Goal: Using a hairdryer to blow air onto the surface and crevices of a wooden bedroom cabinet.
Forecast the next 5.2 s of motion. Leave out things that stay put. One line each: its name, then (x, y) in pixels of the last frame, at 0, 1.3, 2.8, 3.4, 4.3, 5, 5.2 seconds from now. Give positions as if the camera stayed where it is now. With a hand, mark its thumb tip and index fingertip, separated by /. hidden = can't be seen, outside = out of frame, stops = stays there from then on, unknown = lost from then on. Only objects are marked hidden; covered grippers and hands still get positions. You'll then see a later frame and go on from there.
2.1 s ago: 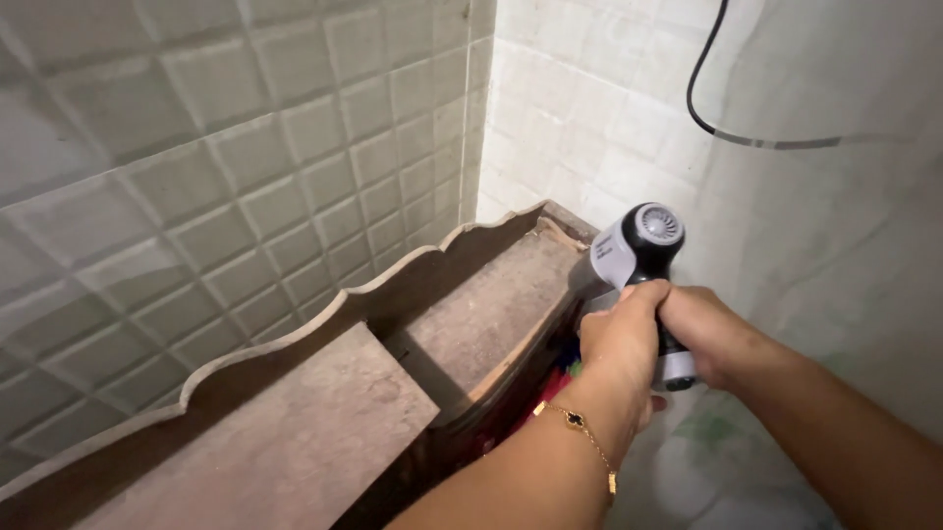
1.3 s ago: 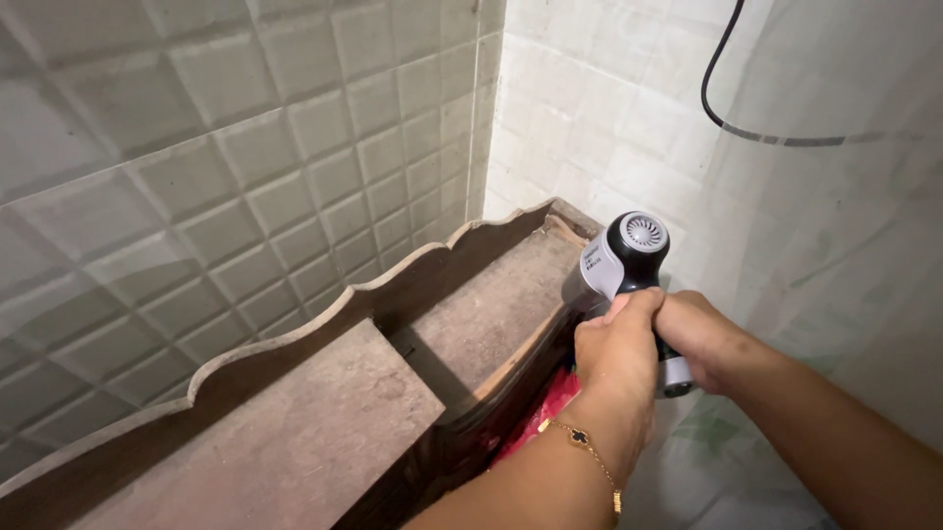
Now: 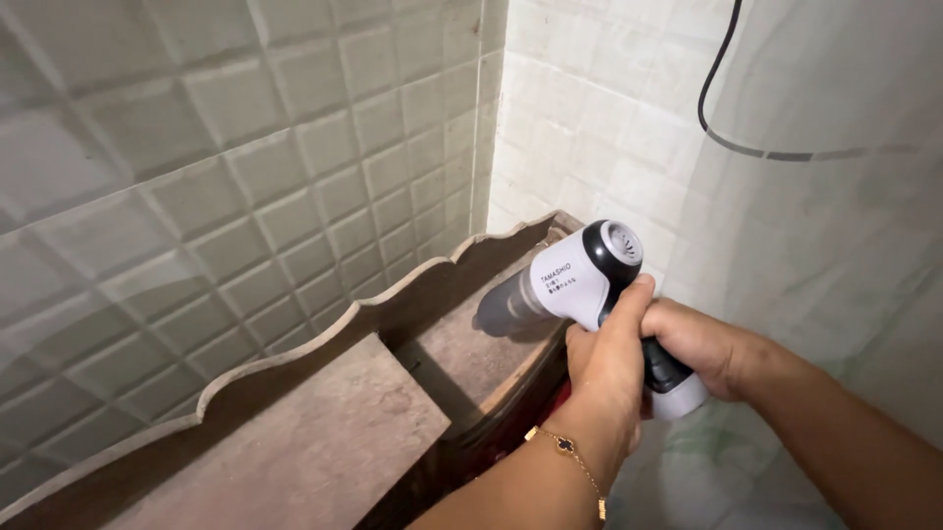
white and black hairdryer: (584, 284) (584, 270) (525, 279) (509, 288) (531, 308) (508, 293) (499, 306)
left hand: (645, 278)/(614, 310) (630, 285)/(594, 316) (593, 285)/(547, 326) (580, 284)/(538, 323) (596, 287)/(559, 327) (559, 298)/(569, 323) (562, 307)/(579, 343)
right hand: (613, 322)/(591, 343) (615, 308)/(603, 329) (567, 339)/(549, 348) (561, 337)/(543, 347) (587, 322)/(569, 337) (555, 337)/(539, 350) (556, 345)/(547, 363)

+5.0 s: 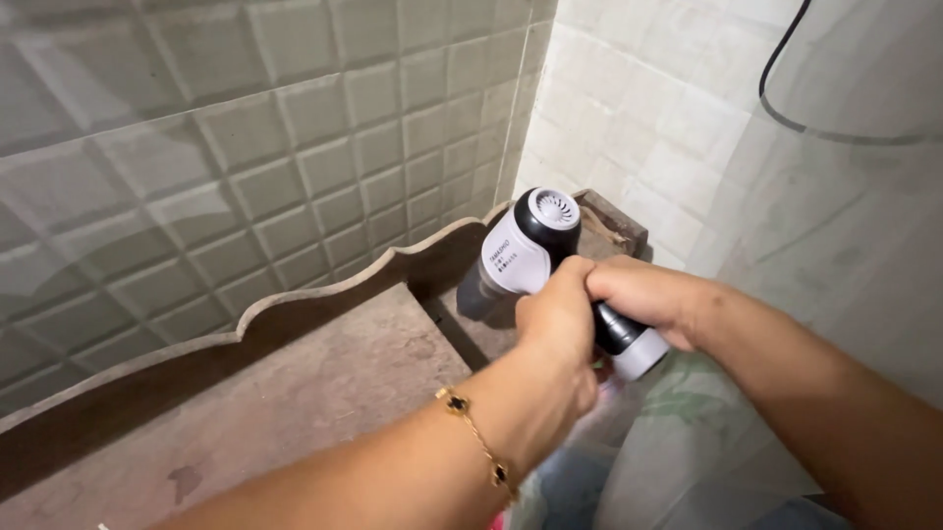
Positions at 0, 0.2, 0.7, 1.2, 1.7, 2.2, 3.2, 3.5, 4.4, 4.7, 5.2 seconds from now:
white and black hairdryer: (532, 253) (522, 265) (528, 261) (545, 272) (479, 324) (470, 311) (481, 308) (427, 347) (359, 355) (437, 322) (442, 336)
left hand: (586, 261)/(592, 288) (589, 271)/(601, 308) (574, 268)/(585, 303) (582, 301)/(570, 325) (536, 361)/(505, 356) (524, 356)/(500, 360) (533, 351)/(509, 353) (476, 397)/(448, 387) (405, 432)/(405, 402) (471, 391)/(450, 361) (481, 412)/(450, 377)
right hand: (575, 302)/(557, 315) (576, 310)/(564, 328) (564, 304)/(547, 322) (576, 342)/(552, 340) (515, 416)/(485, 364) (497, 408)/(476, 358) (499, 379)/(484, 354) (460, 413)/(439, 383) (402, 400)/(390, 406) (435, 369)/(425, 377) (451, 389)/(444, 394)

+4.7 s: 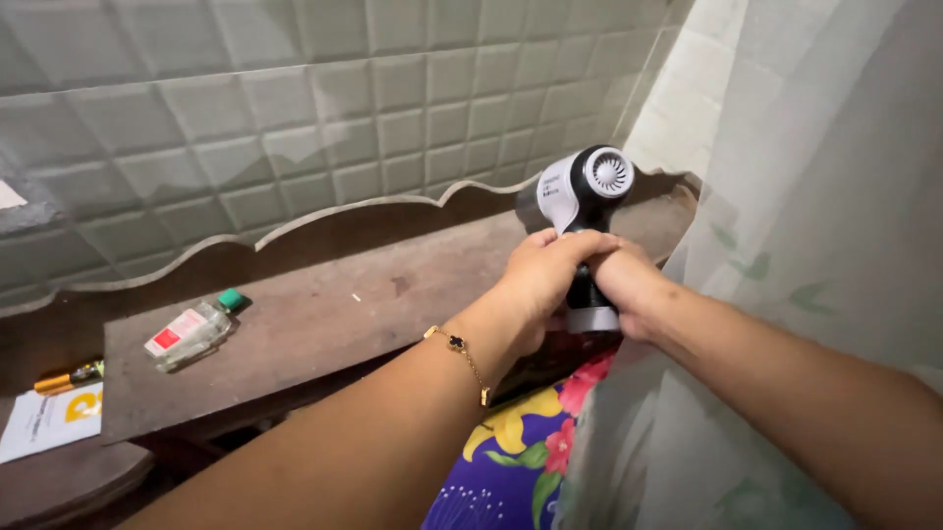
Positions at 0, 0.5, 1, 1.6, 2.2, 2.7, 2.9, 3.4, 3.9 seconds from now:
white and black hairdryer: (581, 200) (582, 213) (572, 207) (542, 209) (550, 202) (553, 199) (585, 186) (578, 181) (555, 187)
left hand: (609, 240)/(581, 238) (618, 252)/(578, 251) (616, 245)/(585, 253) (612, 237)/(555, 254) (603, 233)/(553, 251) (610, 225)/(564, 244) (610, 218)/(577, 234) (608, 204)/(601, 229) (630, 215)/(550, 230)
right hand: (565, 244)/(553, 253) (575, 263)/(564, 272) (578, 262)/(561, 268) (572, 254)/(554, 268) (570, 250)/(550, 265) (571, 245)/(554, 257) (573, 230)/(559, 240) (570, 225)/(554, 237) (568, 235)/(549, 252)

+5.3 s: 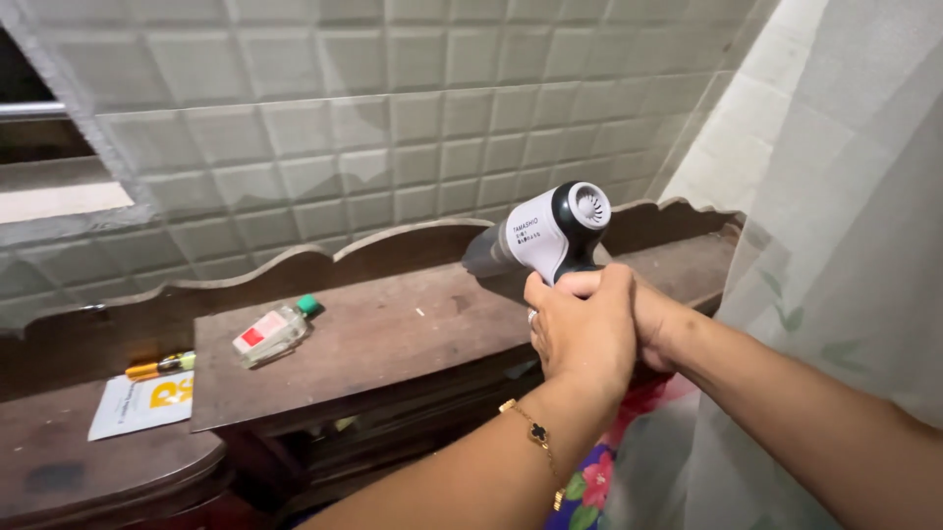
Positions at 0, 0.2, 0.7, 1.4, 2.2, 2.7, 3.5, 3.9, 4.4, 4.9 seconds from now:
white and black hairdryer: (551, 236) (547, 235) (575, 234) (569, 235) (552, 230) (551, 233) (594, 233) (606, 228) (580, 231) (566, 241)
left hand: (623, 272)/(527, 275) (613, 270)/(526, 275) (630, 272)/(556, 269) (625, 275)/(550, 272) (629, 268)/(538, 268) (631, 265)/(528, 273) (658, 279)/(585, 274) (646, 274)/(583, 269) (647, 277)/(569, 271) (652, 279)/(562, 277)
right hand: (559, 294)/(550, 311) (551, 291)/(542, 308) (570, 292)/(558, 304) (565, 291)/(554, 305) (565, 289)/(558, 305) (559, 293)/(547, 312) (592, 287)/(580, 300) (584, 281)/(571, 289) (576, 286)/(563, 297) (581, 299)/(570, 311)

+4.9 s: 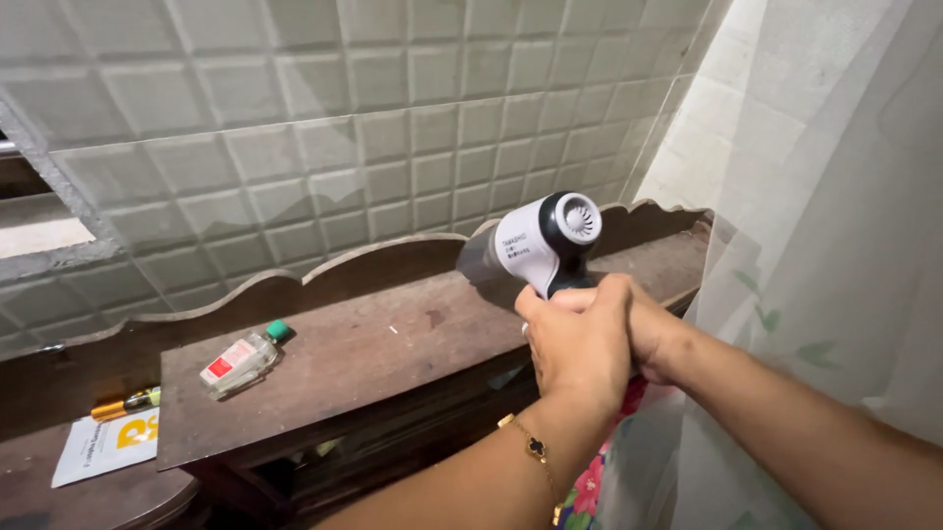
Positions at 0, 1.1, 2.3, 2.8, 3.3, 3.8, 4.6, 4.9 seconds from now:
white and black hairdryer: (542, 247) (581, 238) (573, 251) (650, 238) (884, 377) (712, 434) (632, 446) (648, 428)
left hand: (625, 283)/(540, 283) (635, 275)/(566, 275) (651, 287)/(557, 286) (698, 287)/(614, 274) (920, 437)/(825, 398) (785, 490)/(684, 473) (664, 489)/(619, 477) (681, 474)/(633, 459)
right hand: (559, 304)/(550, 317) (578, 291)/(566, 304) (588, 302)/(573, 317) (637, 290)/(608, 298) (840, 411)/(786, 418) (722, 497)/(701, 505) (625, 494)/(619, 499) (640, 473)/(634, 478)

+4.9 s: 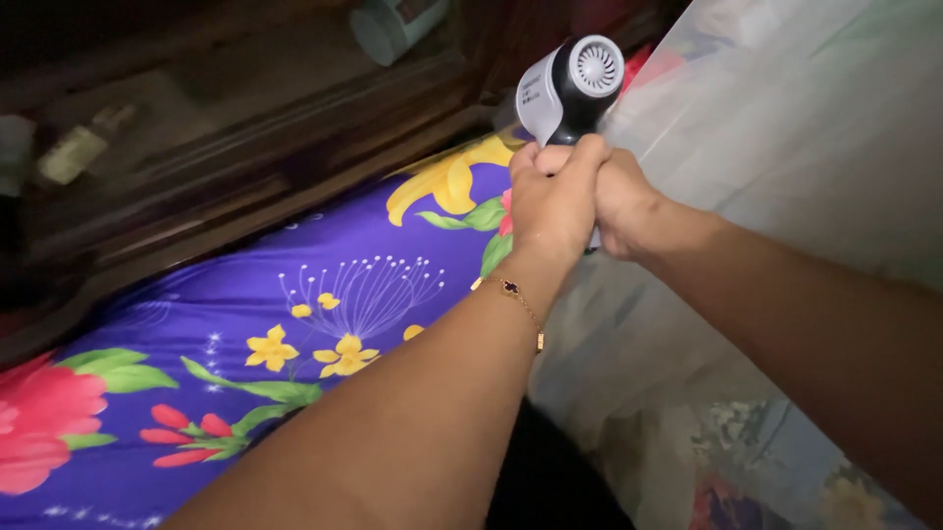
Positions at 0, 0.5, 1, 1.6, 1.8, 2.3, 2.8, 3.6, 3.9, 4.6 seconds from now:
white and black hairdryer: (563, 97) (645, 46) (572, 68) (475, 224) (466, 244) outside hidden hidden hidden hidden
left hand: (603, 144)/(534, 147) (652, 91)/(585, 87) (641, 98)/(558, 126) (535, 259)/(466, 277) (550, 283)/(450, 305) outside/(823, 126) unknown
right hand: (544, 157)/(534, 167) (622, 96)/(599, 112) (577, 123)/(560, 140) (484, 283)/(458, 288) (470, 299)/(442, 319) (780, 179)/(733, 200) outside/(807, 20) unknown

